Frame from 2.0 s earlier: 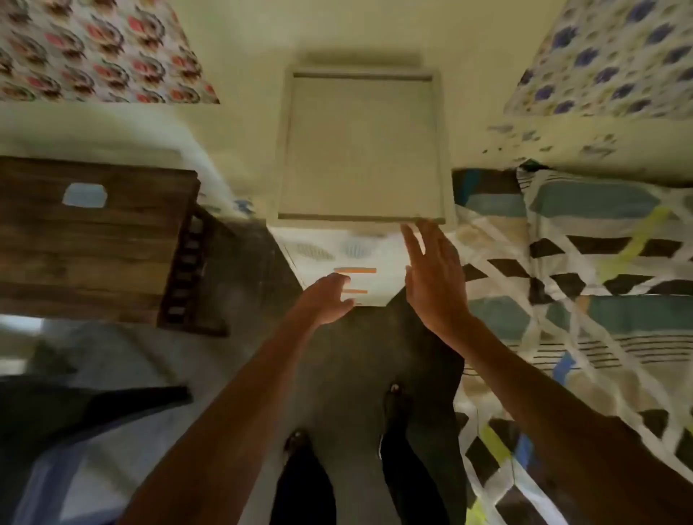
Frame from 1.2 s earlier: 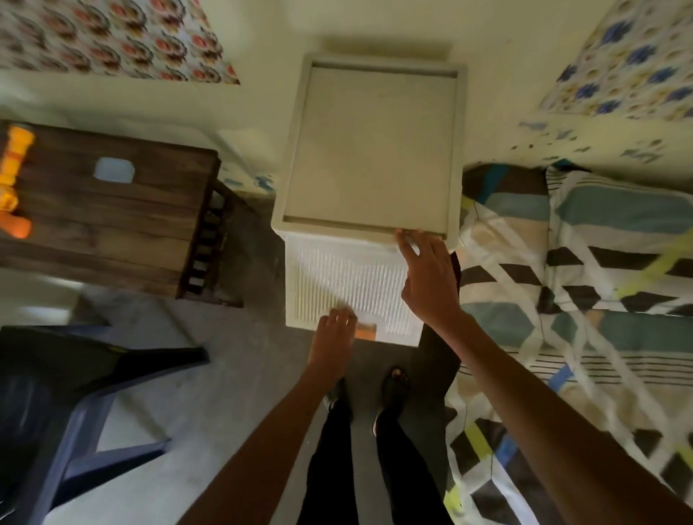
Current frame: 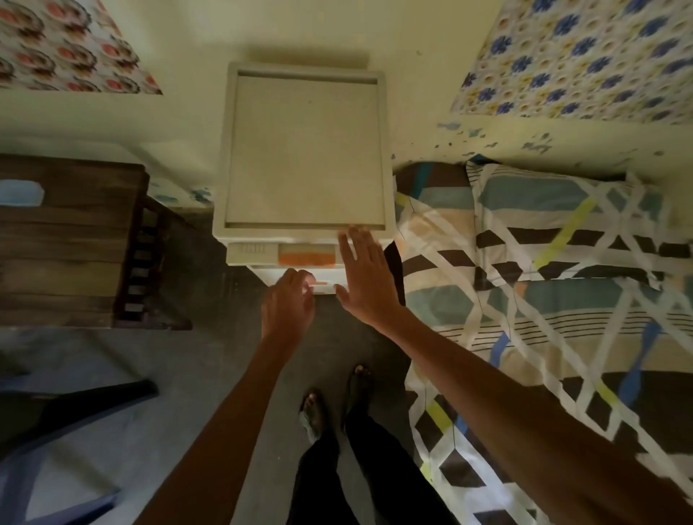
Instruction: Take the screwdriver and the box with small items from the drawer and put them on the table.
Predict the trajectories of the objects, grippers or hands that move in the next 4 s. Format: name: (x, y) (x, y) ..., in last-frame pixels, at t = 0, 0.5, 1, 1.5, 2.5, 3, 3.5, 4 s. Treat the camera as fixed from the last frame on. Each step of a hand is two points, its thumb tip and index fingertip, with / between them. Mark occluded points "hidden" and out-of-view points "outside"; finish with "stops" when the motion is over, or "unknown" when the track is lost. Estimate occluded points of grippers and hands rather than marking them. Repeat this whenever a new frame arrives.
yellow screwdriver: hidden hidden (277, 246) (282, 237) (303, 315) (292, 248) (262, 188) (279, 188)
cream plastic box with small items: hidden hidden (324, 272) (343, 239) (335, 299) (368, 237) (335, 173) (333, 171)
left hand: (309, 289)/(312, 282) (304, 274)/(301, 252) (286, 246)/(272, 244) (280, 241)/(268, 241) (304, 340)/(308, 343) (295, 277)/(298, 281) (269, 204)/(270, 205) (288, 203)/(272, 204)
right hand: (334, 285)/(345, 232) (304, 271)/(322, 235) (312, 301)/(306, 287) (329, 260)/(337, 234) (317, 316)/(343, 291) (338, 259)/(377, 231) (302, 181)/(346, 160) (315, 167)/(356, 156)

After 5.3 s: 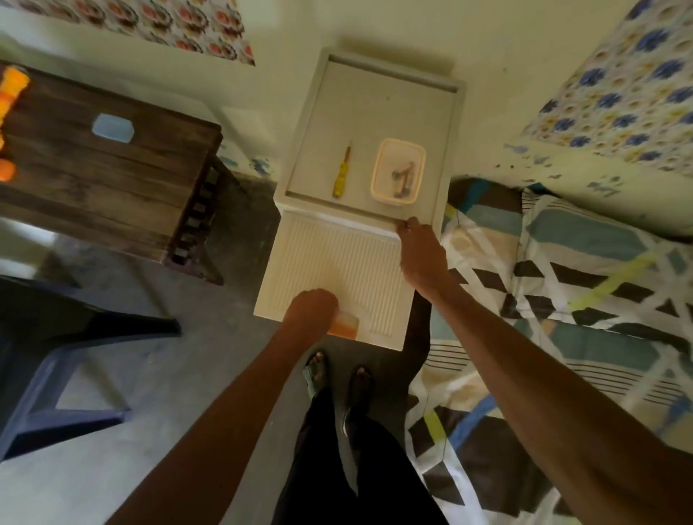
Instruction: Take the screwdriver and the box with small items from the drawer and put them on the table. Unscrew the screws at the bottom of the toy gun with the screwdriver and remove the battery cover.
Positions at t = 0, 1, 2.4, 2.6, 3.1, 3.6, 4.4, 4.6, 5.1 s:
white ribbed cabinet flap with orange handle: (338, 279) (346, 236) (351, 250) (351, 250) (351, 250) hidden hidden hidden hidden
yellow screwdriver: (342, 174) (342, 174) (345, 168) (346, 170) (229, 146) outside (110, 162) (123, 166) (127, 168)
cream plastic box with small items: (397, 172) (397, 172) (397, 168) (394, 167) (283, 124) (73, 85) (141, 163) (146, 167) (155, 169)
left hand: (328, 306)/(330, 305) (331, 264)/(345, 244) (352, 180)/(337, 171) (344, 177)/(336, 181) (234, 173)/(233, 169) (4, 132)/outside (101, 171)/(103, 173) (113, 176)/(116, 180) (121, 178)/(119, 177)
right hand: (401, 246)/(399, 227) (403, 239)/(406, 219) (403, 186)/(409, 190) (404, 187)/(404, 192) (301, 138)/(306, 141) (96, 97)/(101, 107) (148, 168)/(150, 177) (154, 178)/(147, 179) (162, 180)/(158, 177)

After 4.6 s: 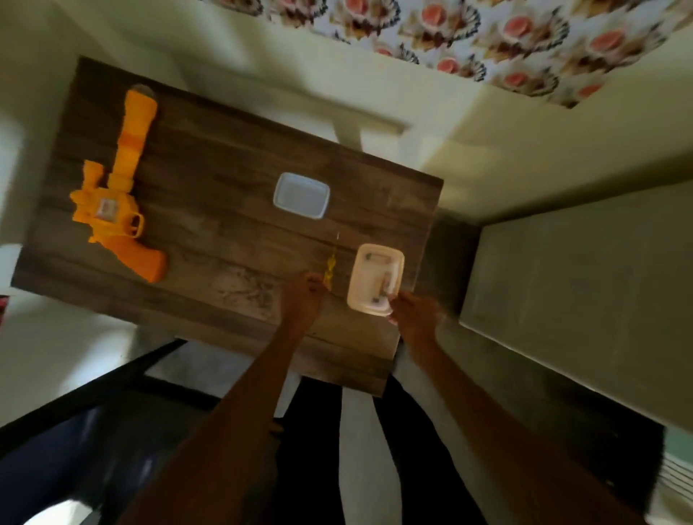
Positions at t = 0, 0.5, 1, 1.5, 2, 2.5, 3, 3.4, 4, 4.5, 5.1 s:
yellow screwdriver: (330, 267) (327, 263) (345, 272) stops
left hand: (328, 291)/(325, 291) (324, 281)/(324, 282) (318, 279)/(322, 279) (263, 265)/(270, 265) (78, 167)/(70, 164) (40, 123)/(38, 119) (126, 152)/(122, 146) (192, 150)/(192, 147) (169, 202)/(167, 204) (86, 312)/(83, 321) (95, 267)/(94, 272)
right hand: (390, 296)/(384, 302) (387, 289)/(382, 286) (409, 292)/(399, 292) (362, 276)/(356, 277) (125, 184)/(85, 185) (105, 178)/(93, 180) (185, 169)/(175, 165) (222, 154)/(213, 148) (205, 216)/(204, 211) (158, 341)/(148, 344) (131, 283)/(147, 265)

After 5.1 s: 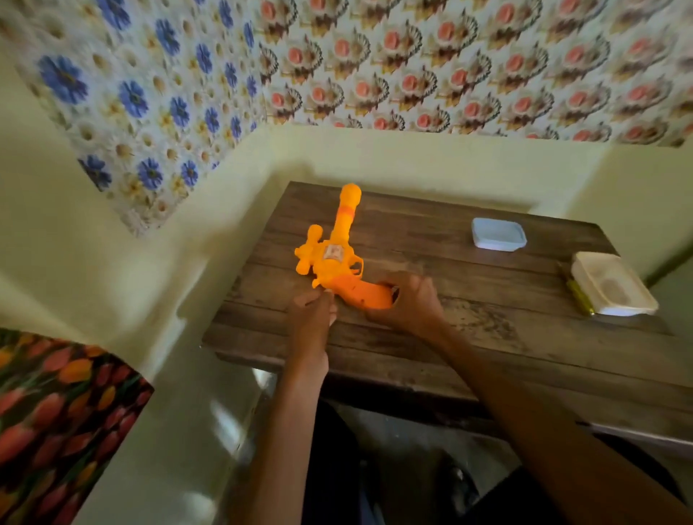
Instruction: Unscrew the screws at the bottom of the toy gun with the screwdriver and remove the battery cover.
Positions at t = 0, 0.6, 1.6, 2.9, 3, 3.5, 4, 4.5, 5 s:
yellow screwdriver: (577, 293) (577, 293) (522, 303) (399, 289) (399, 289) (407, 283) (403, 289) (398, 285) (394, 290)
orange toy gun: (335, 253) (395, 270) (400, 268) (350, 248) stops
left hand: (330, 292)/(334, 293) (431, 298)/(415, 284) (438, 295)/(421, 283) (363, 270)/(355, 268) (364, 269)/(356, 267) (364, 268)/(361, 267) stops
right hand: (364, 312)/(376, 295) (561, 318)/(560, 309) (537, 309)/(547, 305) (399, 270)/(406, 281) (399, 270)/(409, 283) (399, 284)/(398, 290) (382, 300)/(392, 290) (377, 290)/(398, 291) (376, 291)/(391, 276)

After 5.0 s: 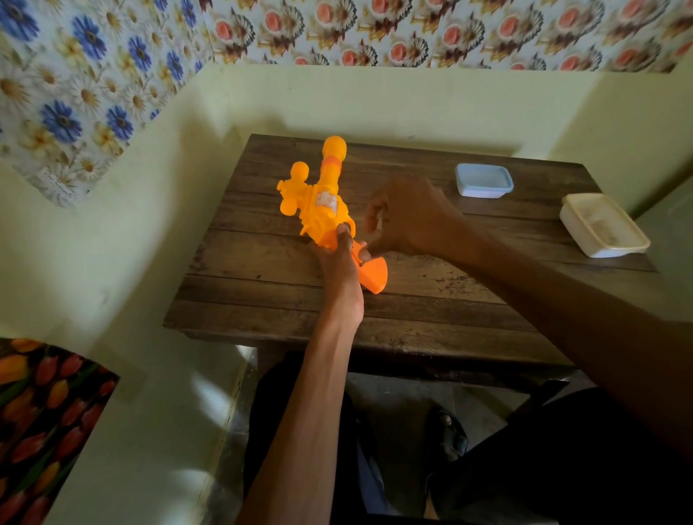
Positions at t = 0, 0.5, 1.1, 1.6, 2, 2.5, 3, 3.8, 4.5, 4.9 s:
yellow screwdriver: (377, 247) (379, 250) (380, 249) (379, 251) (379, 252) (383, 251) (390, 247) (389, 252) (392, 244) (387, 253)
left hand: (344, 228)/(341, 230) (346, 225)/(337, 225) (348, 225)/(339, 225) (348, 230)/(345, 228) (349, 223)/(344, 226) (355, 217)/(347, 224) (351, 230)/(347, 228) (352, 221)/(346, 226) (354, 227)/(355, 229) (353, 227)/(352, 229)
right hand: (357, 249)/(373, 231) (368, 237)/(359, 201) (370, 235)/(364, 215) (372, 243)/(366, 234) (376, 244)/(366, 229) (367, 235)/(372, 230) (373, 218)/(390, 229) (374, 231)/(394, 244) (385, 253)/(378, 231) (378, 242)/(376, 229)

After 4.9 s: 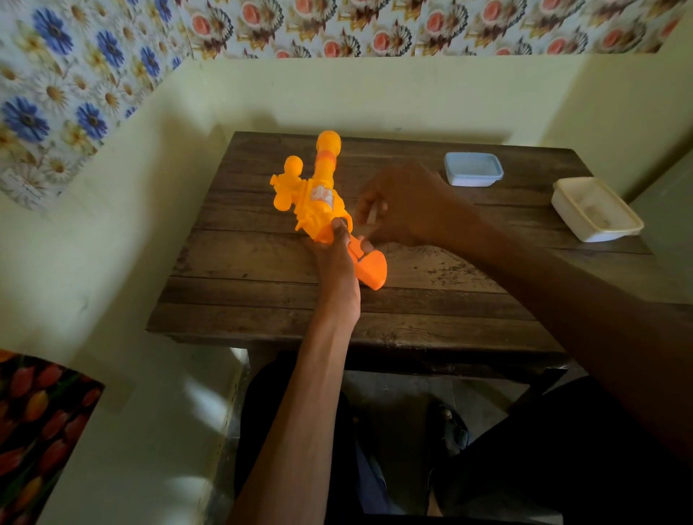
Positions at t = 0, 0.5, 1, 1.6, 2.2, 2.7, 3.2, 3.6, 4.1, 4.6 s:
yellow screwdriver: (374, 245) (376, 244) (403, 232) (416, 243) (403, 223) (396, 217) (395, 217) (395, 216) (396, 221) (395, 227)
left hand: (340, 220)/(340, 223) (342, 216)/(338, 219) (339, 218)/(330, 216) (352, 215)/(332, 216) (341, 214)/(331, 215) (339, 212)/(332, 212) (339, 214)/(327, 213) (339, 214)/(332, 212) stops
right hand: (364, 234)/(361, 220) (373, 247)/(365, 220) (405, 230)/(392, 225) (413, 246)/(397, 234) (399, 204)/(413, 199) (391, 185)/(400, 188) (390, 185)/(400, 187) (391, 184)/(401, 188) (414, 180)/(405, 194) (407, 183)/(405, 187)

